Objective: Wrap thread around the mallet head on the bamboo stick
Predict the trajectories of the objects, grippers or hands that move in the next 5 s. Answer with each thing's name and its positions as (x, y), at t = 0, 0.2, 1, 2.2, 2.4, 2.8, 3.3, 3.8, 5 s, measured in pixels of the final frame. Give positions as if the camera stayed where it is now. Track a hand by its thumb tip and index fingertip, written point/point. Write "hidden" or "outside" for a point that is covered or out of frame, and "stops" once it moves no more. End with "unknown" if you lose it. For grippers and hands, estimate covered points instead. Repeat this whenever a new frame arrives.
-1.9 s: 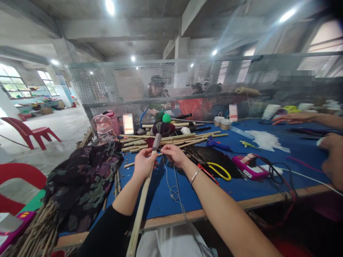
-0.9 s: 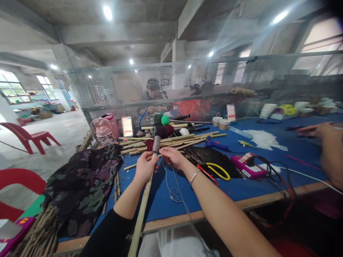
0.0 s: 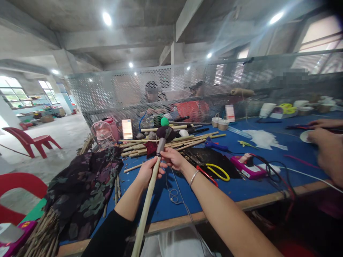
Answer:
bamboo stick with yarn-ball mallet head: (153, 182) (151, 186) (149, 183) (146, 184) (146, 184) (150, 187) (147, 190) (148, 185) (148, 186)
grey thread: (175, 193) (175, 193) (173, 193) (174, 192) (174, 191) (175, 190) (174, 187) (173, 186) (169, 180)
left hand: (158, 156)/(162, 158) (162, 160)/(157, 155) (158, 156)/(161, 156) (156, 156)/(154, 155) (155, 156)/(155, 155) (158, 158)/(160, 159) (157, 160)/(153, 155) (156, 157)/(157, 155) (156, 155)/(156, 158)

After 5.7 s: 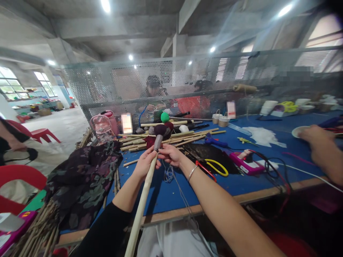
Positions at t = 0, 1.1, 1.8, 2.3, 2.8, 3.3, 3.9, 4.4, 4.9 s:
bamboo stick with yarn-ball mallet head: (149, 178) (138, 174) (140, 169) (140, 169) (139, 172) (137, 178) (136, 183) (137, 185) (139, 182)
grey thread: (170, 175) (161, 188) (170, 165) (170, 160) (171, 164) (163, 182) (169, 190) stops
left hand: (158, 151)/(158, 145) (140, 145)/(142, 149) (141, 146)/(142, 151) (141, 145)/(142, 150) (139, 144)/(141, 148) (148, 145)/(150, 149) (150, 147)/(151, 151) (151, 148)/(151, 153) (153, 150)/(154, 155)
right hand: (158, 151)/(156, 147) (199, 172)/(193, 165) (156, 133)/(158, 135) (150, 117)/(149, 120) (156, 88)/(153, 92) (178, 195)/(177, 185) (191, 231)/(195, 231) unknown

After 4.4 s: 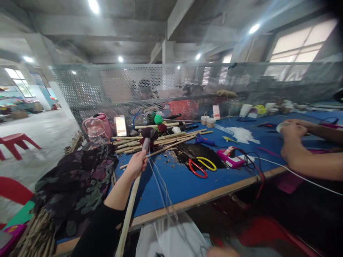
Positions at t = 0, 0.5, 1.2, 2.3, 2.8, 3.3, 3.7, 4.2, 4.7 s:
bamboo stick with yarn-ball mallet head: (136, 184) (138, 181) (138, 174) (146, 179) (146, 181) (145, 180) (142, 178) (143, 177) (145, 182)
grey thread: (166, 186) (166, 185) (166, 181) (169, 184) (169, 185) (171, 187) stops
left hand: (148, 148)/(148, 153) (151, 150)/(151, 155) (147, 143)/(148, 149) (146, 142)/(151, 150) (151, 145)/(149, 147) (158, 151)/(153, 150) (154, 149)/(150, 147) (153, 148)/(153, 148) (158, 155)/(152, 152)

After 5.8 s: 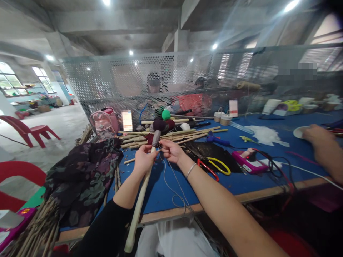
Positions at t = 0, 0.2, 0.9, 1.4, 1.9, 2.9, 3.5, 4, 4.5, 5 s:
bamboo stick with yarn-ball mallet head: (146, 180) (145, 181) (148, 180) (144, 178) (145, 177) (150, 180) (149, 178) (156, 177) (149, 179) (148, 178)
left hand: (158, 151)/(153, 148) (157, 148)/(153, 146) (161, 152)/(156, 150) (156, 149)/(154, 147) (158, 149)/(156, 148) (162, 150)/(158, 151) (158, 147)/(155, 148) (159, 148)/(163, 152) (159, 150)/(155, 149) (159, 148)/(157, 148)
right hand: (160, 142)/(161, 143) (157, 145)/(160, 145) (155, 147)/(158, 149) (158, 146)/(160, 148) stops

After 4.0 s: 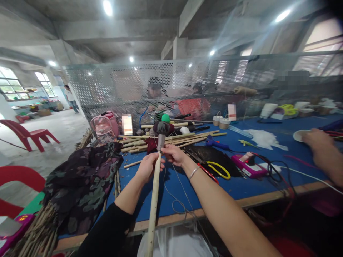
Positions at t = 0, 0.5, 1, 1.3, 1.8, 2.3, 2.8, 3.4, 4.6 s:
bamboo stick with yarn-ball mallet head: (156, 181) (149, 184) (148, 182) (152, 184) (150, 185) (147, 186) (148, 185) (150, 185) (154, 182)
left hand: (159, 152)/(162, 156) (159, 154)/(155, 153) (159, 152)/(157, 153) (161, 152)/(161, 153) (161, 155)/(158, 153) (160, 157)/(156, 152) (159, 155)/(155, 152) (161, 154)/(157, 153) (160, 153)/(165, 159)

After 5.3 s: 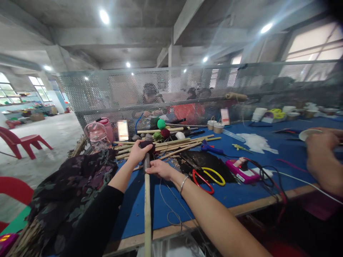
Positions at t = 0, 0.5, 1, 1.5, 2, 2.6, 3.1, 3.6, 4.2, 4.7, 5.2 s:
bamboo stick with yarn-ball mallet head: (147, 194) (145, 188) (149, 186) (143, 193) (139, 194) (144, 189) (142, 194) (143, 191) (144, 196) (133, 193) (131, 191)
left hand: (152, 145)/(147, 142) (155, 140)/(155, 143) (148, 139)/(149, 140) (157, 166)/(153, 156) (152, 163)/(149, 156) (155, 161)/(156, 163) (153, 164)/(150, 159) (154, 160)/(152, 157) (156, 166)/(152, 161) (143, 157)/(142, 156) (141, 157)/(141, 157)
right hand: (145, 171)/(150, 171) (145, 170)/(149, 170) (151, 161)/(155, 162) (151, 157)/(154, 161) (152, 159)/(155, 161) (152, 158)/(154, 159) (150, 158)/(153, 160) (153, 156)/(155, 156) (149, 161)/(152, 162) (159, 154)/(160, 154) (164, 145)/(164, 150)

